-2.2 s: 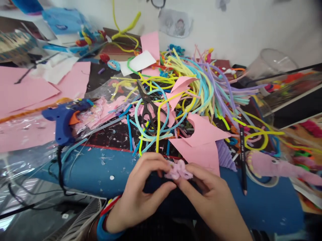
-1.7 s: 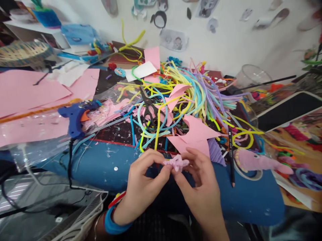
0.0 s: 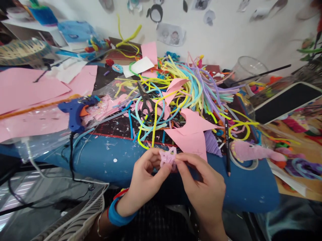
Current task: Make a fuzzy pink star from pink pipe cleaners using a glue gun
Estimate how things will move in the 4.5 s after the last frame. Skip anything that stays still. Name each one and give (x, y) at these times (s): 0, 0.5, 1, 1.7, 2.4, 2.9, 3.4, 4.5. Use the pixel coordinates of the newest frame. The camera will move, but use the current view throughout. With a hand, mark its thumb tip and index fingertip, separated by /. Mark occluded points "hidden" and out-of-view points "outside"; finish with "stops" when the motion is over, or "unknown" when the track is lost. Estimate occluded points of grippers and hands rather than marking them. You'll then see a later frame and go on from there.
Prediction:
fuzzy pink pipe cleaner star: (169, 158) (169, 160) (163, 167) (158, 178) (164, 190) (163, 181) (166, 180) (169, 185)
left hand: (170, 164)/(167, 158) (169, 163)/(170, 163) (158, 172)/(162, 168) (154, 182)/(161, 180) (160, 191)/(165, 193) (161, 184)/(164, 183) (163, 182)/(164, 180) (161, 186)/(163, 189)
right hand: (179, 161)/(175, 161) (178, 160)/(177, 161) (173, 169)/(172, 173) (171, 181)/(166, 182) (173, 188)/(172, 193) (173, 180)/(170, 186) (172, 182)/(173, 183) (165, 187)/(165, 183)

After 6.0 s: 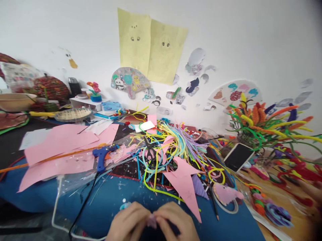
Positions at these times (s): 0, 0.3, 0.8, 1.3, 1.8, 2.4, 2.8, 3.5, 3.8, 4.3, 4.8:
fuzzy pink pipe cleaner star: (151, 220) (143, 195) (150, 201) (156, 207) (155, 200) (156, 198) (157, 198) (157, 197) (157, 200) (150, 192) (159, 204)
black scissors: (149, 153) (147, 145) (163, 124) (193, 129) (188, 181) (182, 188) (181, 191) (207, 202) (197, 190) (165, 156) (165, 156)
left hand: (144, 216)/(150, 219) (138, 191)/(144, 189) (152, 176)/(156, 180) (156, 195)/(155, 201) (153, 204)/(151, 198) (151, 198)/(153, 196) (150, 196)/(152, 199) (150, 196)/(151, 200) (150, 196)/(151, 199) (141, 194)/(142, 199) (154, 212)/(154, 202)
right hand: (160, 216)/(152, 219) (146, 150)/(149, 146) (161, 122)/(161, 122) (197, 121)/(190, 125) (173, 182)/(171, 183) (167, 187)/(165, 191) (166, 188)/(164, 193) (172, 191)/(170, 195) (174, 181)/(171, 187) (165, 180)/(163, 175) (164, 205)/(161, 205)

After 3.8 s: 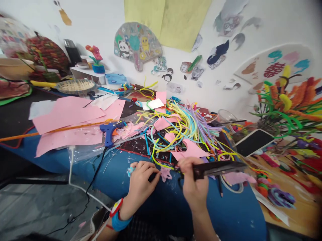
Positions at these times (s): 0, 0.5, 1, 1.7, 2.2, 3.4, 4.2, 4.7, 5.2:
fuzzy pink pipe cleaner star: (166, 174) (159, 168) (169, 180) (168, 180) (171, 185) (170, 190) (169, 193) (170, 179) (166, 169)
black scissors: (207, 169) (177, 135) stops
left hand: (158, 170)/(159, 173) (150, 169)/(151, 173) (164, 186)/(165, 178) (164, 178)/(165, 185) (168, 181)/(168, 188) (171, 175)/(168, 188) (170, 185)/(168, 185) (167, 170)/(165, 173) (171, 164)/(164, 163)
right hand: (189, 161)/(184, 166) (177, 159)/(175, 153) (175, 182)/(171, 181) (173, 182)/(172, 185) (177, 185)/(177, 195) (175, 185)/(173, 193) (172, 186)/(171, 193) (180, 171)/(172, 176) (185, 117)/(186, 114)

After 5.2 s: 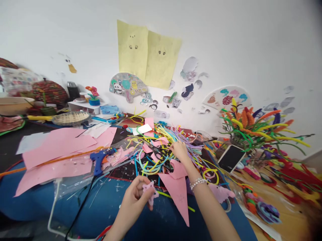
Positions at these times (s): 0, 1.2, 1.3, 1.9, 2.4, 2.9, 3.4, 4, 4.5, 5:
fuzzy pink pipe cleaner star: (150, 192) (152, 184) (152, 185) (144, 182) (163, 181) (163, 180) (161, 198) outside outside outside
long pink pipe cleaner: hidden hidden hidden hidden (194, 139) (207, 131) outside hidden hidden hidden
left hand: (155, 186)/(150, 187) (148, 179)/(150, 169) (149, 180)/(150, 169) (142, 177)/(140, 171) (163, 173)/(161, 170) (169, 180)/(163, 170) (167, 192)/(163, 190) outside outside outside
right hand: (170, 141)/(171, 138) (166, 187)/(157, 185) (162, 195)/(153, 194) (167, 149)/(165, 147) (192, 147)/(194, 143) (206, 126)/(208, 129) (313, 124)/outside outside outside outside/(172, 234)

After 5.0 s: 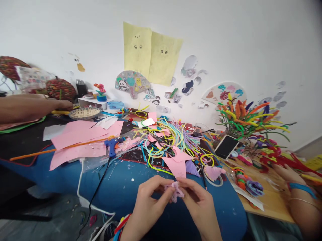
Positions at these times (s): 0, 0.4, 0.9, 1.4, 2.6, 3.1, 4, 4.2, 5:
fuzzy pink pipe cleaner star: (175, 191) (175, 190) (175, 185) (171, 192) (170, 181) (168, 179) (167, 184) (165, 177) (163, 175)
long pink pipe cleaner: hidden hidden hidden hidden hidden (178, 207) (185, 205) (188, 211) (179, 186)
left hand: (174, 188)/(176, 189) (173, 184)/(175, 189) (172, 182)/(174, 185) (172, 184)/(172, 189) (170, 176)/(170, 183) (170, 175)/(169, 177) (172, 180)/(169, 184) (167, 174)/(165, 178) (167, 171)/(166, 175)
right hand: (178, 189)/(175, 183) (179, 189)/(175, 186) (176, 185)/(175, 184) (173, 186)/(174, 191) (170, 181)/(170, 184) (170, 177)/(169, 179) (170, 173)/(168, 178) (171, 177)/(166, 180) (175, 181)/(171, 181)

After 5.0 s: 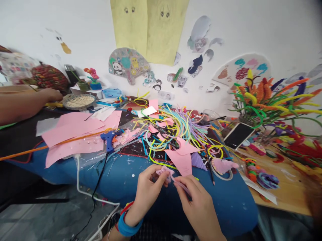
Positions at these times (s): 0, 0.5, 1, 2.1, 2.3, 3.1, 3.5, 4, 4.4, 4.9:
fuzzy pink pipe cleaner star: (165, 175) (168, 183) (166, 178) (166, 177) (166, 176) (167, 179) (165, 177) (165, 179) (162, 177) (163, 183)
long pink pipe cleaner: (184, 189) (206, 215) (203, 216) (182, 184) (183, 184) (205, 217) (195, 225) (192, 224) (195, 230) (173, 182)
left hand: (169, 171)/(169, 174) (175, 181)/(172, 186) (174, 176)/(171, 179) (172, 177)/(173, 181) (169, 172)/(169, 176) (175, 181)/(171, 173) (165, 177)/(164, 170) (166, 179)/(172, 175) (165, 173)/(167, 177) (170, 179)/(170, 184)
right hand: (179, 183)/(174, 183) (172, 173)/(173, 177) (173, 178)/(177, 180) (174, 179)/(172, 181) (176, 182)/(174, 181) (177, 176)/(171, 181) (171, 180)/(168, 176) (169, 177)/(167, 178) (170, 181)/(168, 182) (176, 179)/(173, 183)

